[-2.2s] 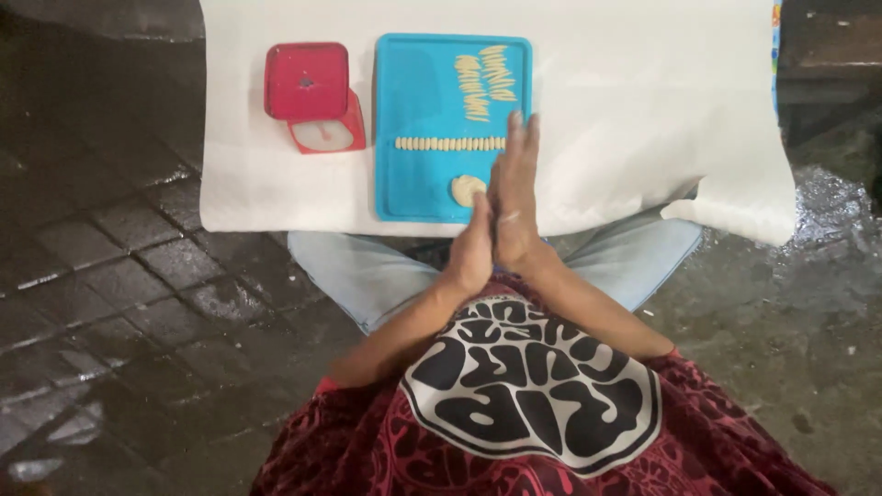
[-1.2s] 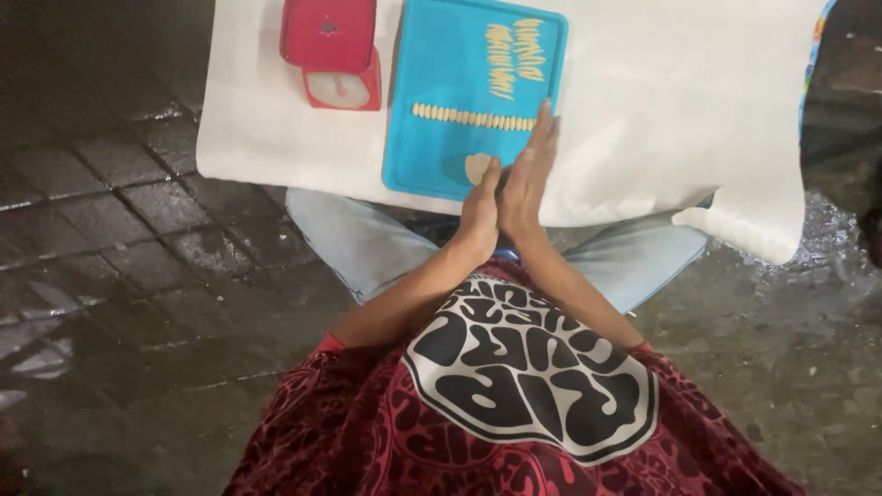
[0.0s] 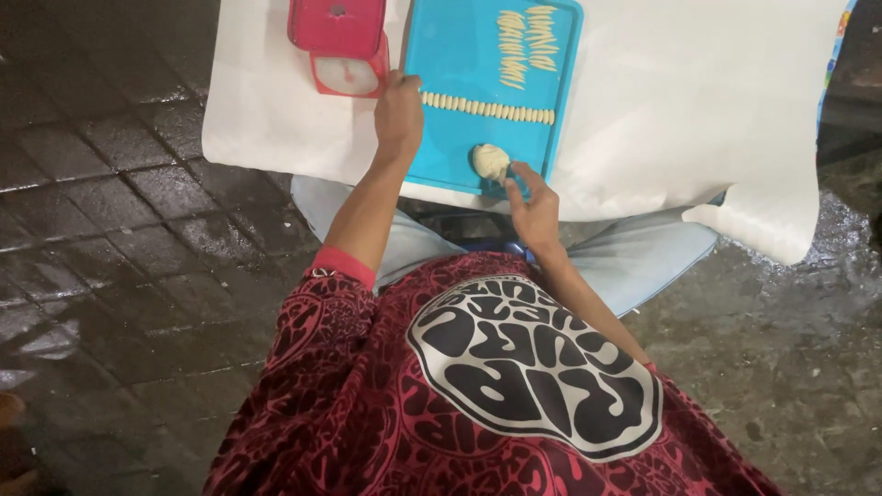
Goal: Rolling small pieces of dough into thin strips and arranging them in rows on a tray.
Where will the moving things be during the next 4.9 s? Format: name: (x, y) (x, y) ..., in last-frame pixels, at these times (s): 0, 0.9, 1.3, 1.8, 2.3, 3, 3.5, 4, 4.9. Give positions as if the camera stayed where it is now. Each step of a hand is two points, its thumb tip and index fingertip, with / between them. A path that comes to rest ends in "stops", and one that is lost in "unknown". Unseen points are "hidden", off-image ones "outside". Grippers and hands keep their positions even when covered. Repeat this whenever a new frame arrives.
blue plastic tray: (489, 94) (489, 94) (493, 96) (490, 109) (539, 119) (548, 108) (548, 85) (556, 106) (539, 111)
large dough lump: (489, 163) (489, 163) (491, 163) (510, 173) (563, 184) (573, 201) (570, 206) (579, 212) hidden
small rolled dough piece: hidden (425, 98) (615, 114) stops
left hand: (410, 95)/(417, 85) (406, 96)/(412, 94) (402, 127)/(394, 114) (416, 168)/(407, 164) (514, 216)/(509, 227) (429, 86)/(426, 81) (470, 188)/(474, 195) (460, 133)/(448, 110) (533, 206)/(545, 186)
right hand: (509, 185)/(514, 169) (507, 186)/(509, 175) (492, 187)/(512, 157) (500, 186)/(507, 161) (572, 168)/(557, 166) (564, 191)/(560, 186) (553, 196)/(558, 183) (566, 185)/(567, 197) (561, 173)/(586, 149)

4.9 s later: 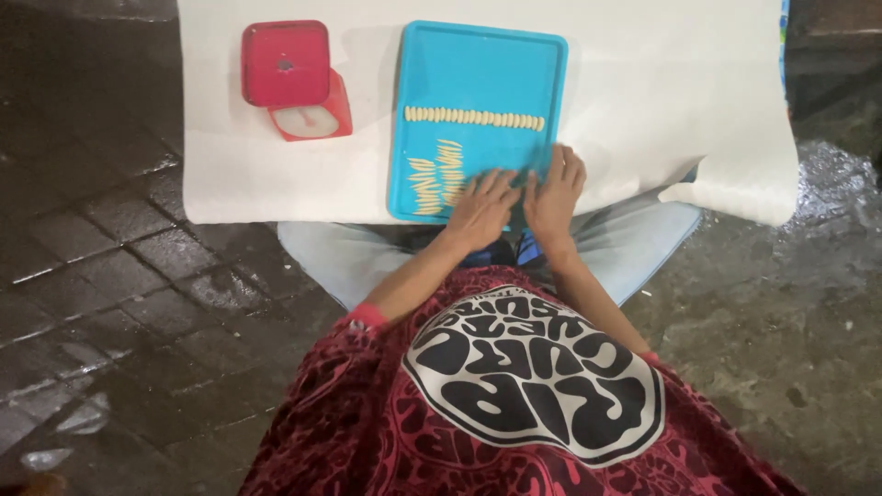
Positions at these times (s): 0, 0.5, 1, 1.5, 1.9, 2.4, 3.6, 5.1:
large dough lump: hidden hidden (473, 183) (469, 179) (467, 176) (463, 173) (453, 188) (510, 186)
bunch of thin dough strips: (436, 178) (436, 178) (437, 154) hidden hidden hidden hidden hidden
left hand: (507, 211)/(515, 189) (519, 177)/(499, 175) (463, 186)/(448, 147) (452, 204)/(442, 162) (479, 189)/(454, 154) (464, 215)/(467, 174) (454, 190)/(452, 169) (528, 191)/(516, 153)
right hand: (528, 174)/(547, 147) (534, 173)/(546, 139) (474, 185)/(474, 145) (439, 178)/(439, 162) (462, 168)/(454, 144) (469, 166)/(474, 141) (478, 153)/(473, 149) (530, 148)/(504, 162)

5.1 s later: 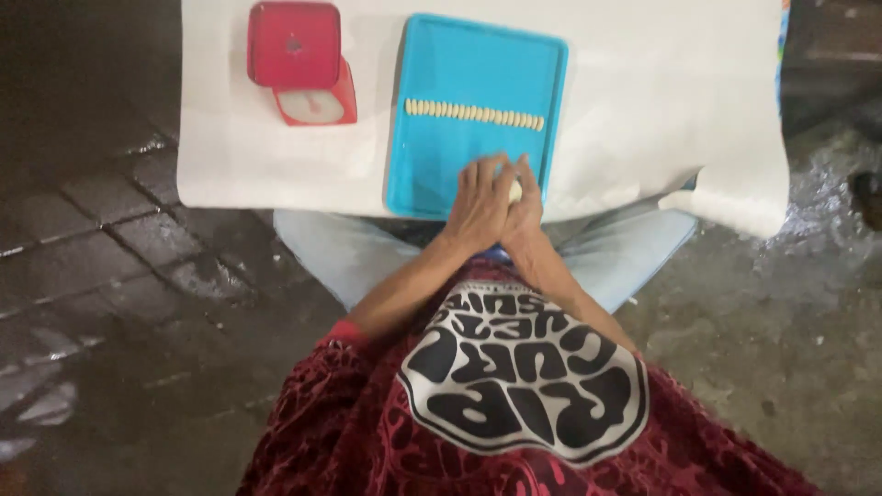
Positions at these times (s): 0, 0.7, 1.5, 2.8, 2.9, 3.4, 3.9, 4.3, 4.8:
large dough lump: (511, 192) (496, 193) (477, 194) (483, 186) (484, 187) (486, 194) (456, 159) (472, 172) (471, 182)
left hand: (530, 197)/(519, 159) (513, 177)/(497, 177) (483, 179)/(484, 190) (506, 186)/(478, 170) (491, 157)/(466, 157) (496, 164)/(479, 139) (469, 150)/(463, 134) (483, 157)/(469, 168) (485, 184)/(470, 151)
right hand: (532, 154)/(506, 167) (532, 156)/(495, 175) (504, 163)/(458, 167) (506, 152)/(475, 162) (499, 147)/(473, 144) (505, 169)/(481, 176) (509, 167)/(536, 151) (519, 159)/(554, 140) (521, 158)/(553, 138)

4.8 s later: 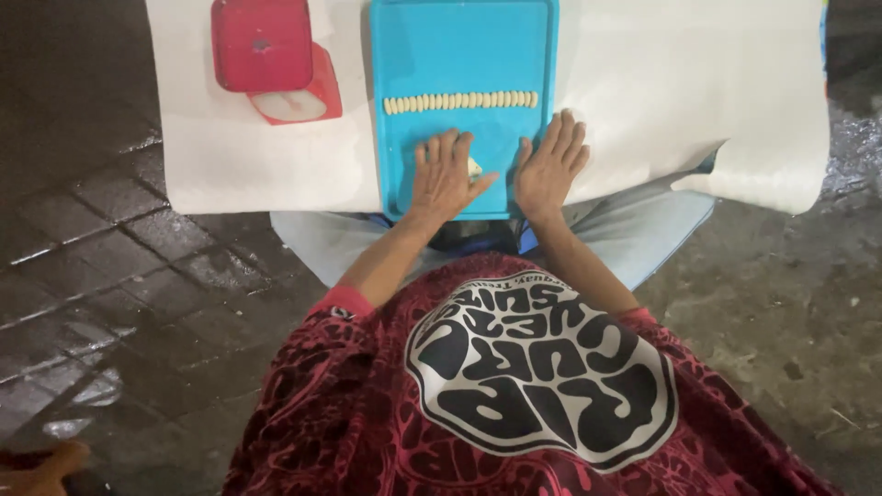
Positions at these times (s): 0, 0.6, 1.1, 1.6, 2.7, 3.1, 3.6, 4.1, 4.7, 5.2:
large dough lump: (470, 168) hidden hidden hidden (490, 174) (475, 195) (491, 172) (497, 174) (498, 184) (498, 193)
left hand: (485, 169)/(468, 135) (465, 163)/(474, 148) (483, 176)/(465, 154) (474, 135)/(455, 156) (493, 160)/(489, 150) (451, 136)/(486, 149) (518, 159)/(490, 144) (510, 173)/(495, 165) (466, 142)/(485, 165) (531, 193)/(494, 147)
right hand: (523, 138)/(557, 116) (525, 137)/(559, 116) (525, 137)/(559, 116) (525, 139)/(559, 117) (487, 168)/(492, 167) (493, 156)/(464, 164) (536, 140)/(497, 175) (504, 145)/(482, 170) (483, 160)/(493, 126) (526, 140)/(490, 146)

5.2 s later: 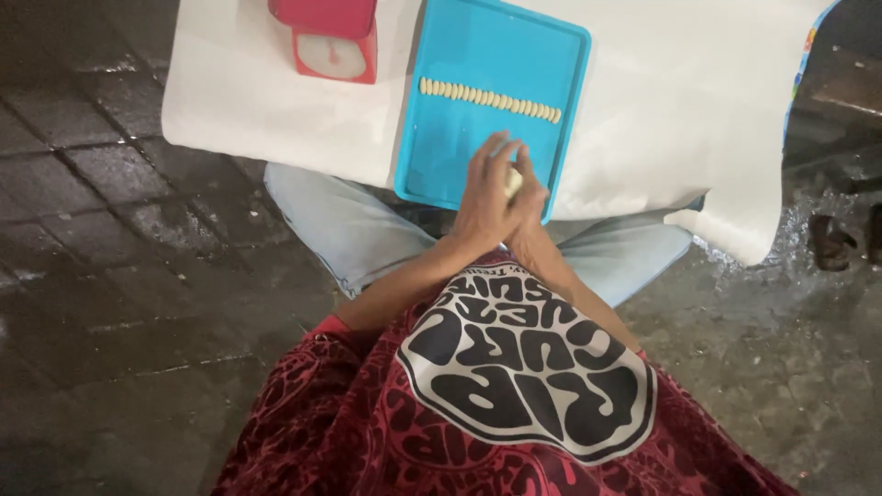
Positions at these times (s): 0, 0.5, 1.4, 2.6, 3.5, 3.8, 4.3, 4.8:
large dough lump: (511, 182) (458, 150) (479, 148) (473, 143) stops
left hand: (540, 188)/(515, 138) (472, 184)/(493, 131) (468, 167)/(488, 132) (458, 127)/(462, 114) unknown
right hand: (537, 142)/(500, 144) (524, 156)/(513, 154) (488, 161)/(492, 157) (505, 161)/(503, 163) (503, 170)/(501, 168) (493, 168)/(487, 164) (493, 185)/(495, 178) (493, 186)/(500, 174)

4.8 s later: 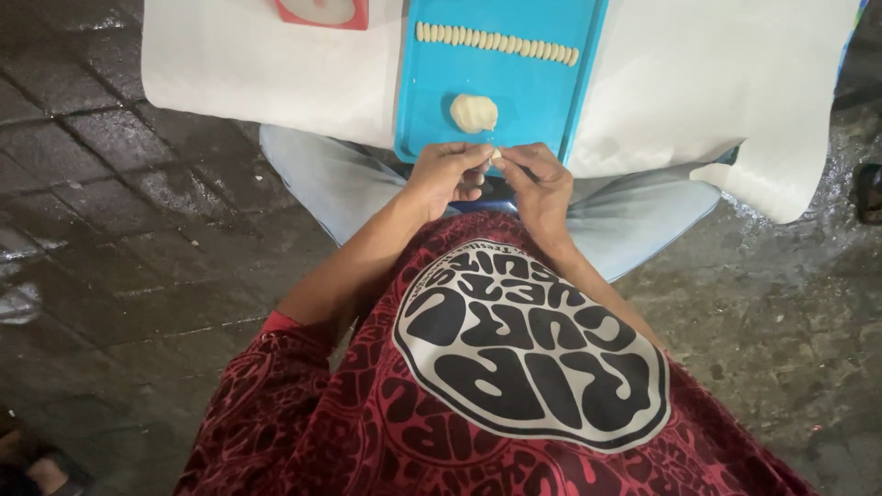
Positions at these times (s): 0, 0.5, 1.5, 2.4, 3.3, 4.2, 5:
small pinch of dough: (496, 157) (496, 161) hidden hidden hidden (493, 145) (485, 42)
left hand: (490, 147)/(490, 153) (490, 158)/(489, 154) (509, 150)/(521, 112) (482, 112)/(538, 88) (503, 123)/(530, 109) (470, 89)/(531, 90) (460, 141)/(464, 118)
right hand: (494, 161)/(501, 149) (496, 167)/(502, 155) (530, 118)/(524, 84) (518, 154)/(530, 49) (529, 112)/(562, 42) (553, 89)/(558, 29) (490, 51)/(490, 54)

